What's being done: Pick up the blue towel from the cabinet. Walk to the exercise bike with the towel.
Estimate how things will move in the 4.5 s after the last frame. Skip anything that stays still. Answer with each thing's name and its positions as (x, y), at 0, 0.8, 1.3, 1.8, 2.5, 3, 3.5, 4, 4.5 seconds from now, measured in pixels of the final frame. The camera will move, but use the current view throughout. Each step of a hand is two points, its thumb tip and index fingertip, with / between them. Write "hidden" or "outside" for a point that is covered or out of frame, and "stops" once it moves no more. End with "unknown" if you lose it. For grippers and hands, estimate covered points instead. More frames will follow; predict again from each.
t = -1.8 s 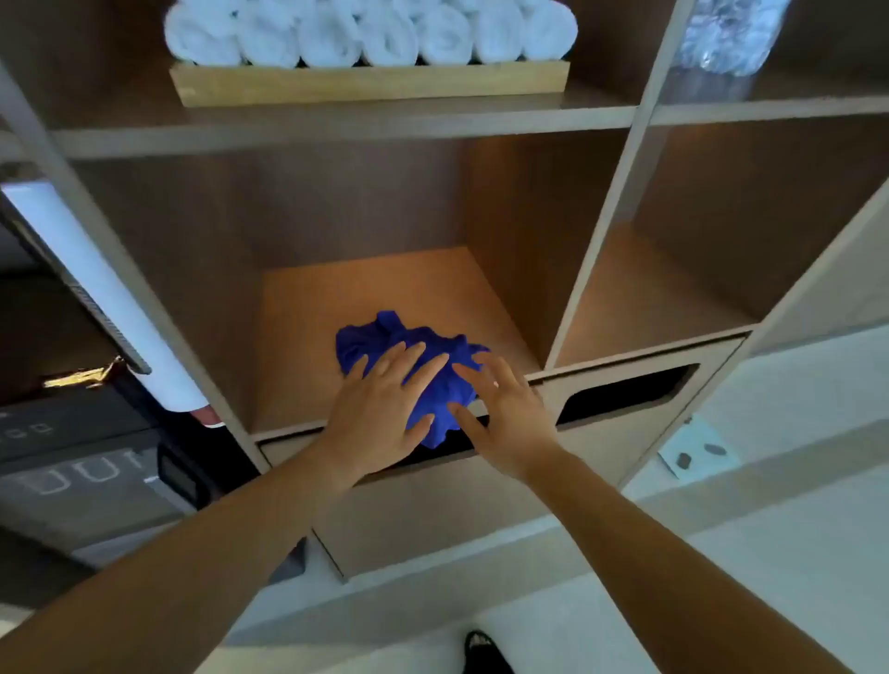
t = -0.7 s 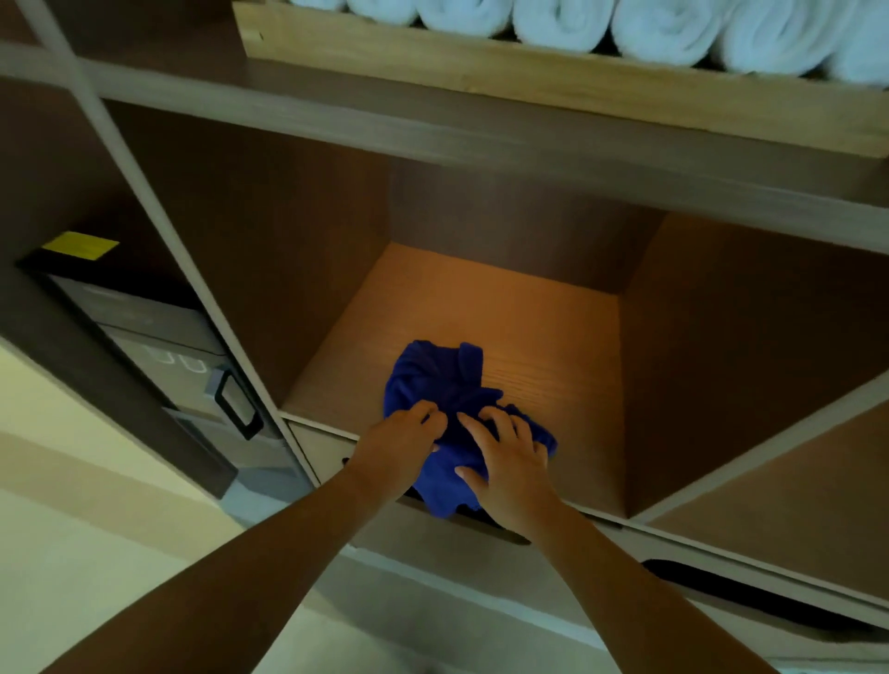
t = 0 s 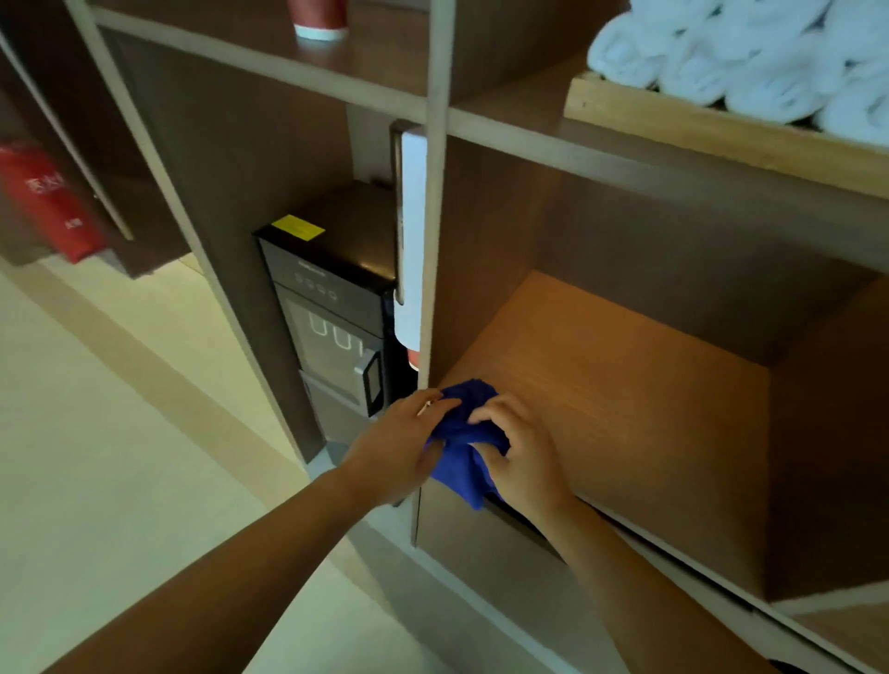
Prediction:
blue towel: (467, 436) outside outside hidden hidden hidden hidden hidden hidden
left hand: (446, 435)/(458, 393) outside outside unknown
right hand: (489, 444)/(473, 426) outside outside unknown

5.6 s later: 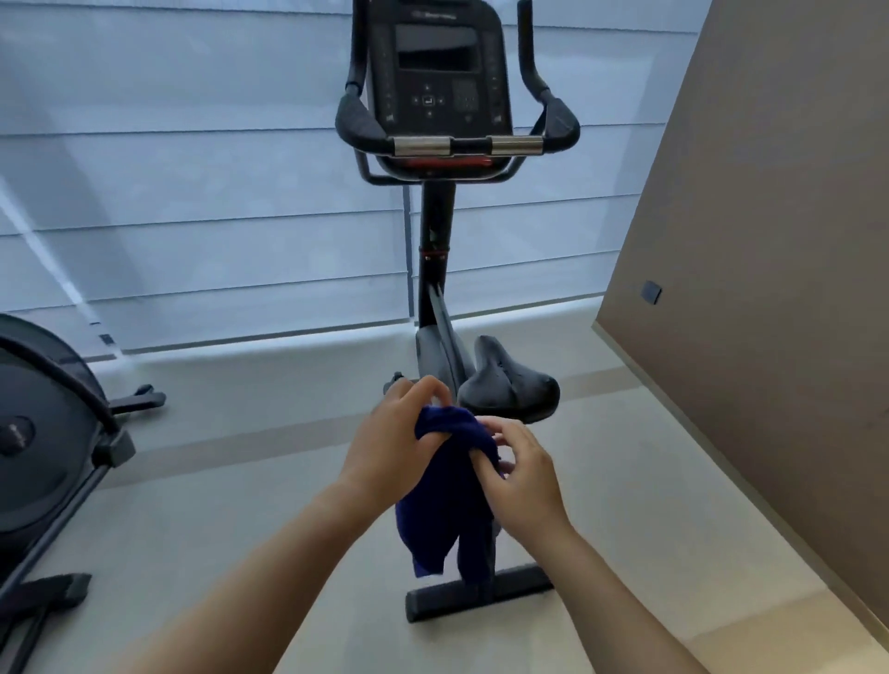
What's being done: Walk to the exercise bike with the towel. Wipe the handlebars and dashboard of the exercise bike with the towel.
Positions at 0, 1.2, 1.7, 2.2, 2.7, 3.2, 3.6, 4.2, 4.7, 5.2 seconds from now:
blue towel: (447, 489) (278, 240) (285, 188) (305, 170) (315, 147) (313, 134) (306, 108) (306, 63) (338, 30) (337, 19)
left hand: (453, 422)/(455, 409) (275, 228)/(270, 214) (295, 166)/(287, 160) (318, 150)/(310, 143) (316, 137)/(327, 121) (319, 117)/(321, 106) (313, 85)/(314, 79) (312, 38)/(305, 15) (349, 25)/outside (342, 11)/outside
right hand: (472, 445)/(466, 425) (300, 231)/(292, 212) (305, 190)/(306, 178) (316, 175)/(319, 160) (332, 152)/(325, 134) (329, 126)/(330, 116) (317, 103)/(323, 81) (321, 40)/(318, 20) (340, 23)/(347, 5) (339, 29)/outside

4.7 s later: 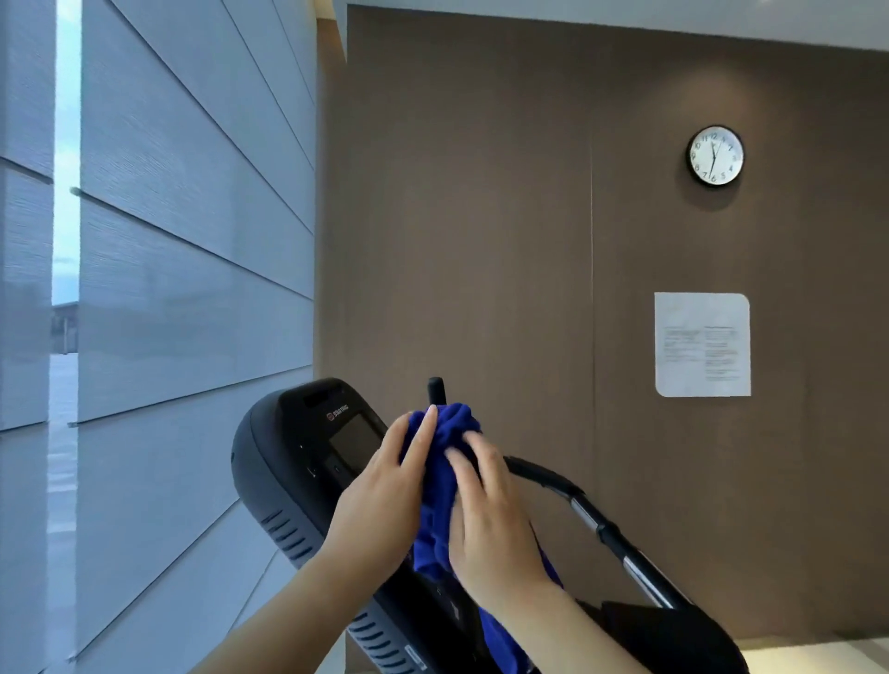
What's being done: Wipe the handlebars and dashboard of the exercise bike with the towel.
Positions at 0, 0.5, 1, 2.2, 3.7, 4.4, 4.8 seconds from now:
blue towel: (447, 500) (430, 480) (455, 549) (435, 502) (472, 538) (453, 505) (444, 521)
left hand: (414, 480)/(425, 400) (417, 459)/(423, 401) (416, 529)/(430, 463) (423, 475)/(439, 435) (423, 485)/(454, 421) (434, 456)/(423, 384) (401, 485)/(427, 402)
right hand: (450, 486)/(450, 446) (396, 500)/(438, 421) (440, 620)/(437, 526) (425, 513)/(435, 442) (420, 528)/(483, 447) (436, 462)/(467, 401) (416, 482)/(441, 410)

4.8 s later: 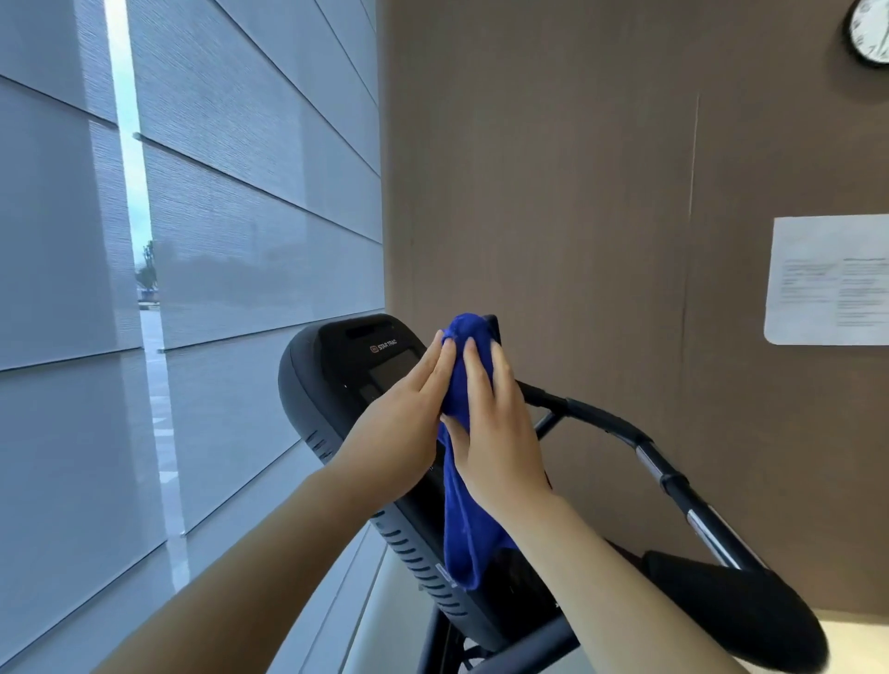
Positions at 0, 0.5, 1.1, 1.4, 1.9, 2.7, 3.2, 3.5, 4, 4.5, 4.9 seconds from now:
blue towel: (467, 452) (486, 480) (500, 509) (536, 535) (566, 551) (691, 558) (622, 589) (601, 565) stops
left hand: (426, 413)/(450, 328) (466, 473)/(468, 395) (471, 479)/(471, 401) (512, 498)/(485, 454) (517, 534)/(522, 462) (587, 512)/(597, 466) (613, 551)/(592, 482) (598, 598)/(595, 490) (598, 591)/(584, 487) (561, 596)/(577, 510) (571, 567)/(592, 498)
right hand: (441, 411)/(468, 338) (479, 483)/(475, 407) (472, 493)/(494, 407) (517, 524)/(493, 447) (535, 561)/(516, 489) (641, 539)/(616, 445) (617, 620)/(607, 493) (600, 591)/(611, 521) (595, 572)/(607, 534) (597, 605)/(622, 542) (592, 571)/(612, 550)

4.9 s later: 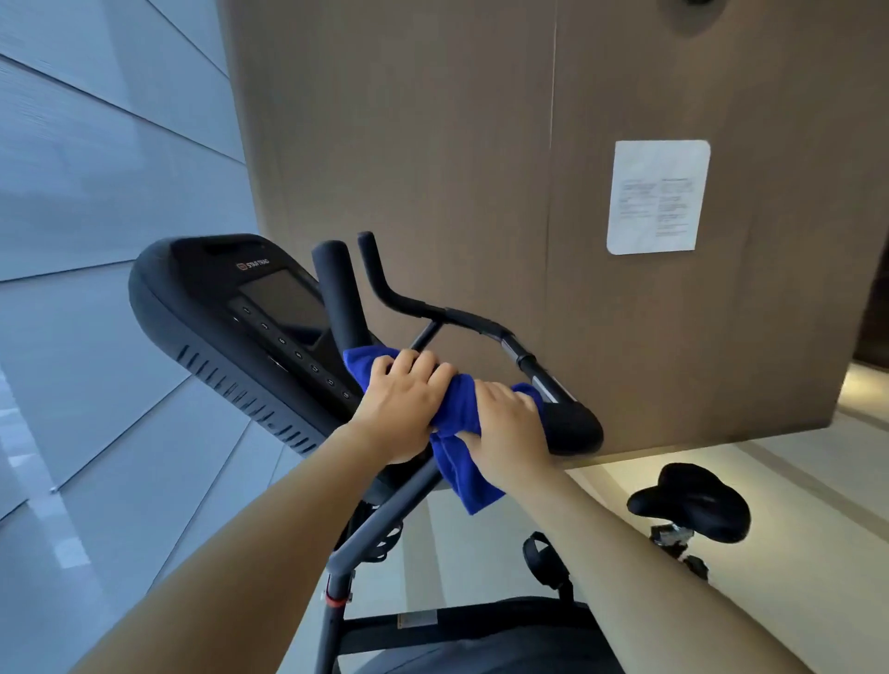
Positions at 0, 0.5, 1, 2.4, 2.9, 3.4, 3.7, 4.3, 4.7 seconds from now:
blue towel: (454, 414) (514, 403) (527, 412) (550, 443) (557, 434) (589, 430) (574, 434) (594, 435) (605, 444)
left hand: (436, 420)/(449, 366) (515, 419)/(500, 359) (531, 381)/(512, 370) (555, 439)/(532, 396) (563, 389)/(541, 385) (614, 415)/(567, 394) (575, 393)/(547, 389) (609, 412)/(573, 382) (606, 425)/(583, 392)
right hand: (451, 419)/(465, 402) (550, 388)/(543, 343) (543, 404)/(535, 376) (566, 426)/(541, 395) (556, 388)/(536, 389) (604, 414)/(573, 391) (575, 392)/(548, 382) (597, 393)/(575, 379) (606, 405)/(589, 393)

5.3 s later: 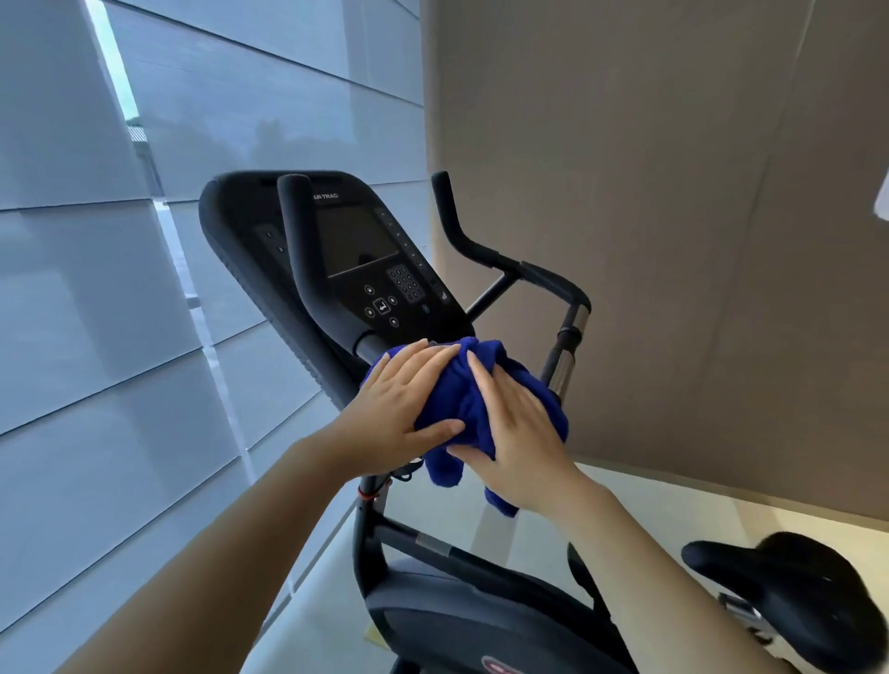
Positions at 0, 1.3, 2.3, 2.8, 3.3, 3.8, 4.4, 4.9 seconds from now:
blue towel: (458, 410) (499, 411) (562, 390) (564, 364) (567, 362) (566, 388) (560, 375) (568, 369)
left hand: (464, 420)/(458, 343) (535, 422)/(503, 365) (581, 377)/(543, 353) (561, 343)/(547, 333) (575, 360)/(546, 339) (563, 392)/(543, 372) (571, 380)/(540, 359) (558, 375)/(546, 350)
right hand: (440, 438)/(469, 347) (530, 424)/(514, 376) (580, 393)/(562, 337) (572, 356)/(562, 315) (590, 363)/(565, 326) (576, 417)/(560, 354) (553, 388)/(540, 342) (579, 367)/(559, 324)

